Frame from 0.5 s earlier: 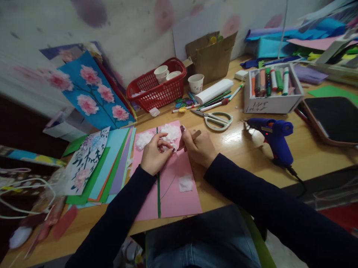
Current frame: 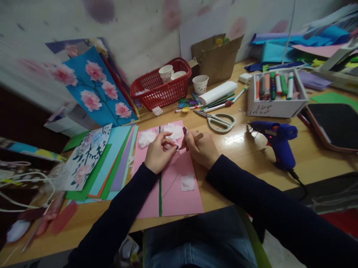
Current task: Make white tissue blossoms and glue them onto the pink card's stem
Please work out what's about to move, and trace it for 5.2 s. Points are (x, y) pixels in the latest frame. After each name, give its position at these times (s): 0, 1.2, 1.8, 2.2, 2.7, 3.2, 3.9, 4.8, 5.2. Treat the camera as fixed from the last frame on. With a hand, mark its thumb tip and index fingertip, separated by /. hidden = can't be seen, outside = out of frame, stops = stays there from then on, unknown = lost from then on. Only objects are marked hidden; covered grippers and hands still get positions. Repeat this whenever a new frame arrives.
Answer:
pointed wooden craft stick: (191, 141) (219, 145) (207, 176) (200, 176) (198, 181) (200, 180) (194, 187) (199, 200) (201, 200)
white tissue piece: (187, 182) (187, 182) (187, 182) (184, 183) (180, 184) (182, 181) (178, 187) (180, 191) (176, 189)
left hand: (175, 147)/(173, 134) (129, 180)/(130, 176) (135, 179)/(134, 175) (177, 184)/(176, 187) (170, 179)/(169, 175) (151, 182)/(150, 172) (166, 189)/(172, 184) (173, 194)/(172, 179) (165, 184)/(170, 178)
right hand: (183, 129)/(182, 148) (223, 123)/(216, 149) (195, 175)/(192, 174) (189, 181)/(190, 182) (182, 185)/(192, 188) (185, 183)/(194, 188) (178, 189)/(187, 193) (178, 200)/(189, 207) (181, 203)/(187, 209)

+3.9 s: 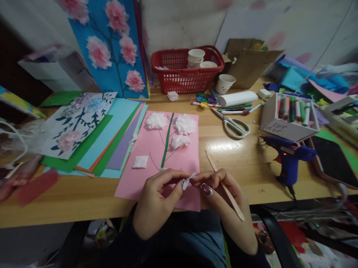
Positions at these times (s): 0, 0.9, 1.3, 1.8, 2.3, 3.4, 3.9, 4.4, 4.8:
pointed wooden craft stick: (224, 186) (227, 199) (228, 200) (249, 149) (219, 142) (218, 144) (213, 140) (214, 128) (223, 147)
white tissue piece: (189, 180) (191, 185) (187, 181) (168, 152) (181, 145) (184, 140) hidden hidden hidden
left hand: (183, 181)/(192, 177) (192, 187)/(192, 172) (188, 175)/(190, 171) (174, 156)/(167, 151) (183, 147)/(186, 147) (185, 142)/(189, 143) (171, 157)/(173, 152) (173, 184)/(169, 166) (164, 176)/(164, 166)
right hand: (204, 184)/(213, 190) (200, 194)/(215, 204) (203, 198)/(211, 206) (284, 134)/(214, 144) (231, 120)/(204, 144) (228, 125)/(205, 147) (216, 118)/(203, 141) (220, 99)/(207, 131) (237, 107)/(231, 142)

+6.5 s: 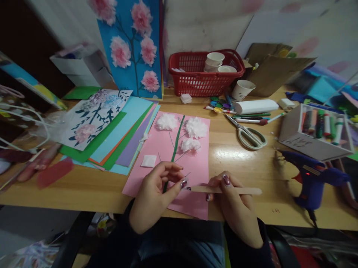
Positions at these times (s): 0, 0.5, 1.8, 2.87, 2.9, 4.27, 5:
pointed wooden craft stick: (225, 190) (228, 188) (252, 147) (236, 141) (236, 141) (221, 144) (241, 152)
thin white tissue piece: (182, 182) (186, 182) (182, 157) (201, 145) (201, 145) hidden hidden
left hand: (183, 181)/(180, 170) (186, 182)/(179, 167) (184, 160)/(174, 138) (196, 146)/(201, 129) (196, 146)/(201, 129) (193, 146)/(203, 130) (141, 143)/(147, 136)
right hand: (223, 178)/(213, 188) (227, 176)/(216, 185) (251, 129)/(232, 151) (237, 128)/(220, 144) (240, 128)/(221, 144) (219, 132)/(212, 147) (250, 128)/(238, 153)

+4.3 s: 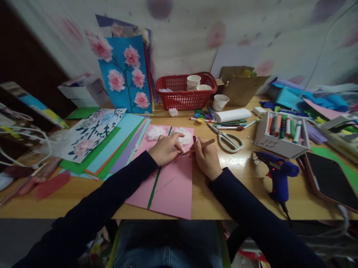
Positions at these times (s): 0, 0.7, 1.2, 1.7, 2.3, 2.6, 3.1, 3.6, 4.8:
pointed wooden craft stick: (197, 148) (212, 153) (203, 151) (202, 183) (189, 189) (193, 191) (192, 190) (194, 193) (211, 182)
stack of white tissue squares: (138, 168) (138, 168) (139, 171) (140, 170) (172, 183) (172, 186) (171, 180) stops
crumpled white tissue scrap: (136, 147) (134, 149) (131, 148) (131, 148) (131, 148) (131, 148) (133, 147) (141, 151) (175, 160)
left hand: (177, 153)/(185, 138) (130, 152)/(135, 146) (139, 166)/(139, 167) (141, 171)/(140, 167) (168, 182)/(169, 188) (169, 186)/(168, 184) (133, 147)/(134, 143) (143, 148)/(143, 149) (176, 160)/(176, 146)
right hand: (194, 138)/(192, 151) (215, 133)/(211, 154) (201, 145)/(198, 150) (197, 175)/(185, 178) (171, 186)/(184, 192) (176, 184)/(186, 193) (176, 185)/(184, 188) (190, 179)/(188, 171) (203, 169)/(202, 168)

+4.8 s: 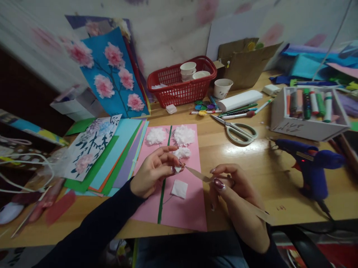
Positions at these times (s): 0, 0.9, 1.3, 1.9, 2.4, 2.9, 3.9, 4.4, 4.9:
pointed wooden craft stick: (227, 192) (236, 167) (226, 163) (216, 167) (212, 167) (208, 164) (224, 172) (204, 197) (198, 191)
crumpled white tissue scrap: (179, 167) (186, 155) (185, 154) (186, 157) hidden hidden hidden hidden hidden
left hand: (180, 168)/(178, 149) (184, 159)/(176, 140) (185, 156)/(183, 138) (184, 154)/(203, 131) (187, 153)/(209, 135) (180, 142)/(195, 135) (176, 189)/(179, 193) (170, 184)/(173, 187) (165, 183)/(171, 180)
right hand: (213, 176)/(212, 175) (221, 162)/(219, 163) (213, 156)/(214, 162) (204, 162)/(208, 168) (202, 163)/(204, 169) (199, 158)/(203, 166) (242, 174)/(225, 169) (189, 191)/(188, 189) (187, 189)/(186, 189)

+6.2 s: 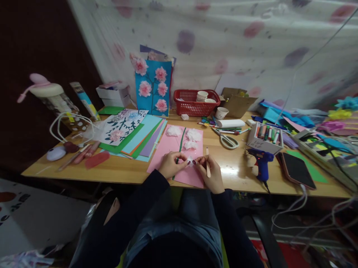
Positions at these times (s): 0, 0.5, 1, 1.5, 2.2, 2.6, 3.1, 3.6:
pointed wooden craft stick: (208, 162) (202, 168) (202, 168) (201, 168) (203, 167) (202, 167) (206, 167) (206, 167)
left hand: (188, 162)/(186, 162) (189, 166)/(185, 166) (190, 171)/(186, 170) (187, 171)/(185, 170) (184, 163)/(191, 163) (185, 163)/(191, 163) (181, 159)/(184, 160) (177, 153)/(177, 154)
right hand: (196, 162)/(202, 165) (192, 167)/(190, 167) (191, 166)/(190, 170) (190, 167)/(188, 169) (193, 165)/(189, 165) (192, 166)/(190, 166) (197, 166)/(196, 168) (198, 166)/(199, 169)

